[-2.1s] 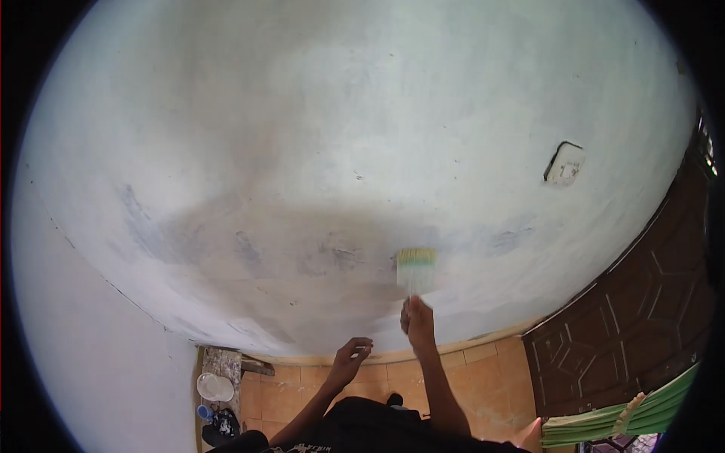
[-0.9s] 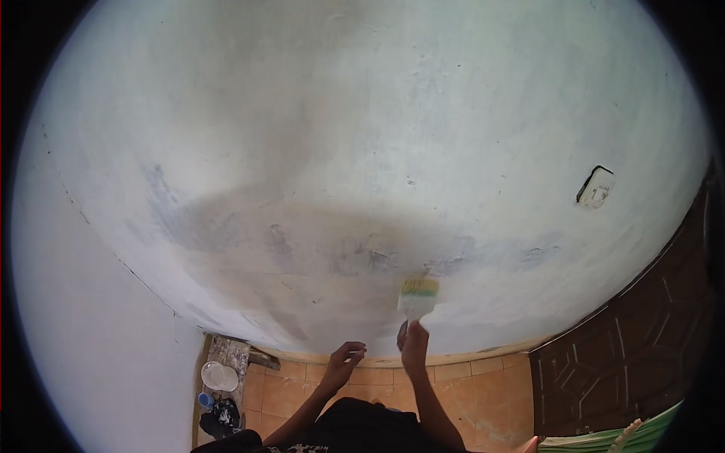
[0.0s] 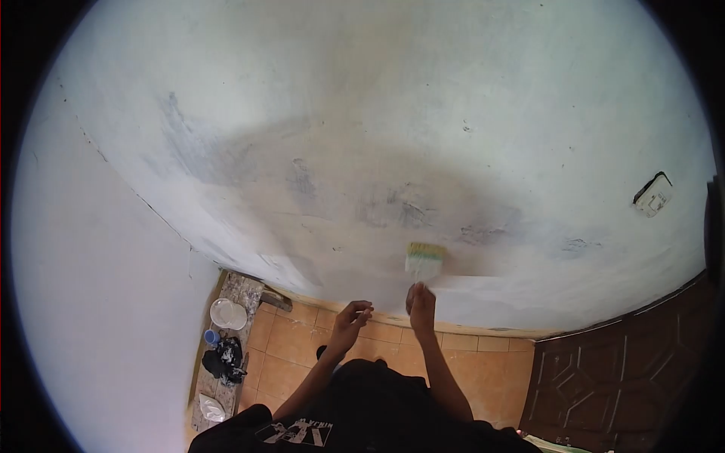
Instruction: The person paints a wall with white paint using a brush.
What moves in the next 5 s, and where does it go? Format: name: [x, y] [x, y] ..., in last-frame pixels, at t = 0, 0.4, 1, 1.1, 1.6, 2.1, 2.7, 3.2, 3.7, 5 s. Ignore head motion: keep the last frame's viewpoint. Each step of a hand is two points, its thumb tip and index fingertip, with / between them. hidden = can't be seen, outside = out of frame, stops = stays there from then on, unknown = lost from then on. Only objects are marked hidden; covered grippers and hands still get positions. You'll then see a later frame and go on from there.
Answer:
wide paint brush with white handle and green-yellow bristles: [424, 265] [430, 226] [391, 209] [386, 223] [367, 224] [368, 226] [356, 212] [350, 224] [326, 229] [323, 211]
left hand: [368, 311]/[370, 306] [348, 290]/[351, 285] [310, 267]/[309, 250] [307, 265]/[307, 249] [296, 265]/[299, 252] [299, 267]/[303, 254] [296, 266]/[300, 253] [298, 266]/[298, 246] [276, 267]/[280, 253] [282, 278]/[288, 271]
right hand: [420, 283]/[413, 300] [421, 250]/[410, 272] [384, 234]/[373, 260] [378, 246]/[369, 268] [356, 250]/[346, 271] [358, 256]/[343, 274] [346, 244]/[339, 261] [339, 252]/[333, 273] [318, 254]/[313, 273] [316, 236]/[311, 254]

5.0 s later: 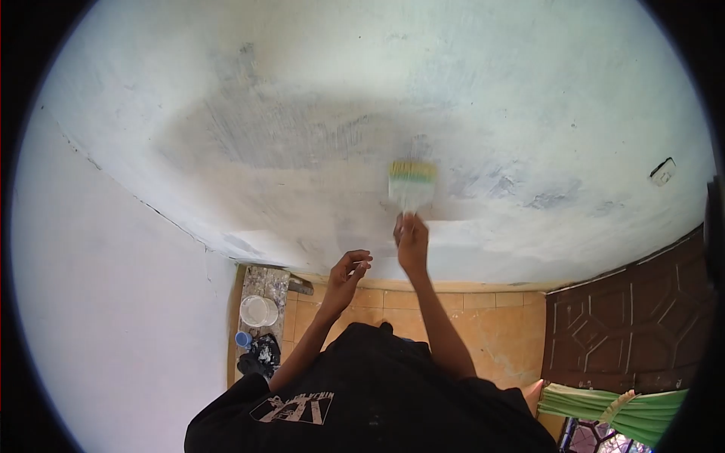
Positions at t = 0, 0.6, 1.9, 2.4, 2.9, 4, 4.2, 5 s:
wide paint brush with white handle and green-yellow bristles: [411, 187] [389, 211] [345, 181] [335, 190] [327, 179] [309, 268] [310, 277] [275, 323]
left hand: [366, 263]/[367, 255] [363, 259]/[363, 251] [299, 251]/[302, 244] [276, 261]/[280, 253] [271, 266]/[276, 259] [269, 290]/[273, 283] [274, 294]/[277, 287] [262, 341]/[263, 337]
right hand: [409, 213]/[400, 232] [392, 237]/[387, 255] [341, 207]/[333, 228] [327, 215]/[321, 236] [326, 208]/[317, 234] [309, 288]/[306, 303] [310, 296]/[307, 312] [279, 333]/[287, 341]

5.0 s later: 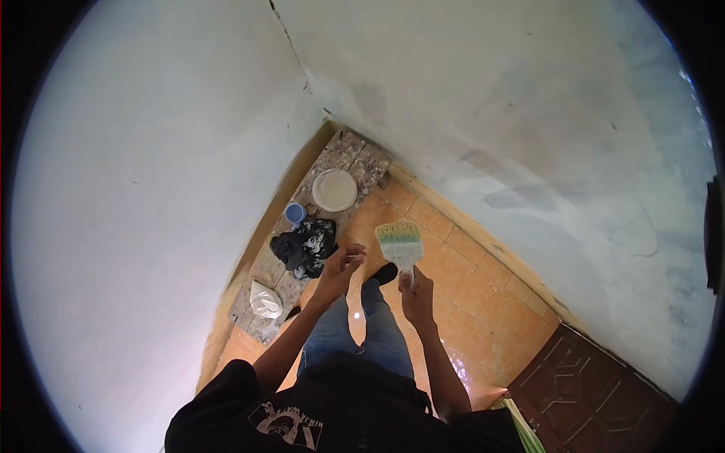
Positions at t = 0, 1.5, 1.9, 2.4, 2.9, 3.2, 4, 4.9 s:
wide paint brush with white handle and green-yellow bristles: [401, 247] [328, 188] [328, 188] [328, 188] [329, 187] [328, 186] [327, 190] [357, 157]
left hand: [361, 258]/[362, 251] [309, 175]/[312, 173] [310, 176]/[312, 173] [310, 176]/[311, 174] [310, 175]/[311, 173] [310, 176]/[311, 174] [304, 177]/[317, 177] [305, 178]/[317, 178]
right hand: [404, 267]/[403, 277] [334, 191]/[339, 184] [333, 186]/[336, 184] [333, 187]/[335, 186] [334, 187]/[336, 186] [334, 187]/[341, 183] [325, 192]/[333, 190] [353, 173]/[349, 182]

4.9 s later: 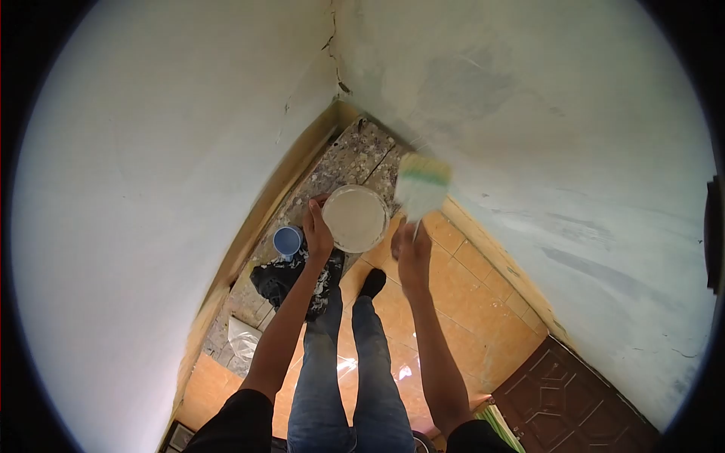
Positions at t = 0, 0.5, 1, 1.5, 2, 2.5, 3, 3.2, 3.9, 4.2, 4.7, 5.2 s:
wide paint brush with white handle and green-yellow bristles: [420, 189] [433, 125] [431, 117] [433, 103] [428, 116] [455, 117] [449, 131] [531, 105] [437, 141] [519, 81] [397, 155] [473, 87]
right hand: [412, 219]/[400, 232] [416, 152]/[403, 166] [413, 139]/[398, 155] [411, 127]/[401, 143] [424, 132]/[409, 147] [436, 145]/[421, 159] [442, 166]/[429, 176] [500, 149]/[467, 166] [438, 167]/[424, 180] [486, 124]/[460, 141] [400, 167]/[393, 181] [462, 136]/[437, 155]

